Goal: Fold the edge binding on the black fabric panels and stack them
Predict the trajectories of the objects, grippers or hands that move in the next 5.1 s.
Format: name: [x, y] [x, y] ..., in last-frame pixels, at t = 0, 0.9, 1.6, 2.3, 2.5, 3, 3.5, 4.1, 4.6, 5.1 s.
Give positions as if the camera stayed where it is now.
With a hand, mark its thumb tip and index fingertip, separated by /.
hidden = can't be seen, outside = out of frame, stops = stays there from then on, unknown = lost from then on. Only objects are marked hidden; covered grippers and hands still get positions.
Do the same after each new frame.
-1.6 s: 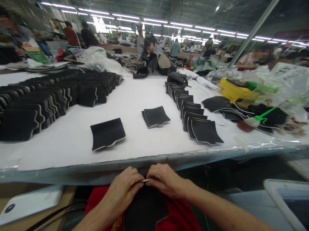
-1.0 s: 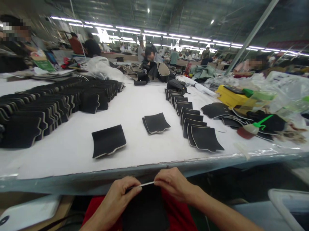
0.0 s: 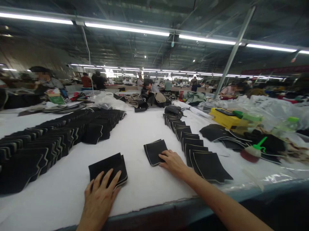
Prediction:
black fabric panel with pale edge: [108, 169] [105, 162] stops
black fabric panel with pale edge: [157, 151] outside outside outside outside outside outside outside outside outside
left hand: [115, 184]/[120, 172] outside outside outside outside outside outside outside outside outside
right hand: [160, 162]/[159, 157] outside outside outside outside outside outside outside outside outside

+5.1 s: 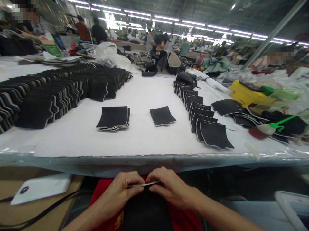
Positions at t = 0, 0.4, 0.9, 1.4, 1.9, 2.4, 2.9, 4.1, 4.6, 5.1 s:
black fabric panel with pale edge: [146, 209] [148, 210] [151, 192] [124, 146] [111, 116] stops
black fabric panel with pale edge: [162, 116] [162, 116] [162, 116] [162, 116] [162, 114] [155, 139] [147, 176] [145, 205] [144, 211] [140, 214]
left hand: [146, 186]/[146, 194] [145, 187]/[145, 194] [151, 187]/[143, 198] [105, 129]/[102, 140] [105, 100]/[103, 99] [150, 130]/[148, 131] [145, 167]/[147, 164] unknown
right hand: [151, 189]/[147, 185] [153, 188]/[154, 191] [152, 188]/[155, 193] [158, 134]/[154, 133] [167, 123]/[164, 120] [158, 150]/[156, 151] [153, 164]/[151, 161] [149, 192]/[149, 185] [146, 194]/[143, 190] [140, 201]/[142, 193]

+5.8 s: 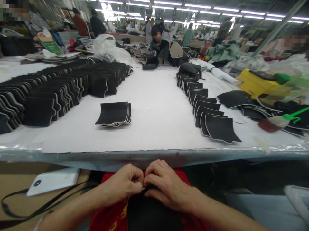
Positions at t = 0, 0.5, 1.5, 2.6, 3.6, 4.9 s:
black fabric panel with pale edge: [151, 212] [148, 214] [152, 214] [150, 212] [153, 214] [157, 209]
left hand: [140, 187]/[137, 190] [137, 186]/[136, 189] [153, 188]/[146, 193] [138, 196]/[139, 195] [149, 192]/[149, 200] [161, 186]/[157, 197]
right hand: [145, 193]/[146, 187] [144, 200]/[149, 196] [152, 193]/[157, 189] [155, 187]/[155, 189] [154, 188]/[159, 192] [157, 187]/[163, 192]

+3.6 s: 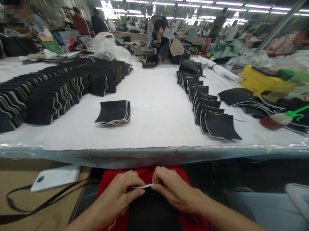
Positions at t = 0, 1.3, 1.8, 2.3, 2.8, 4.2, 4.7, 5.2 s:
black fabric panel with pale edge: [151, 209] [155, 205] [142, 169] [132, 136] [113, 112] hidden hidden hidden
small stack of black panels: [113, 113] [113, 113] [113, 113] [113, 113] [115, 117] [93, 87] hidden hidden
left hand: [147, 188]/[147, 196] [159, 182]/[155, 193] unknown

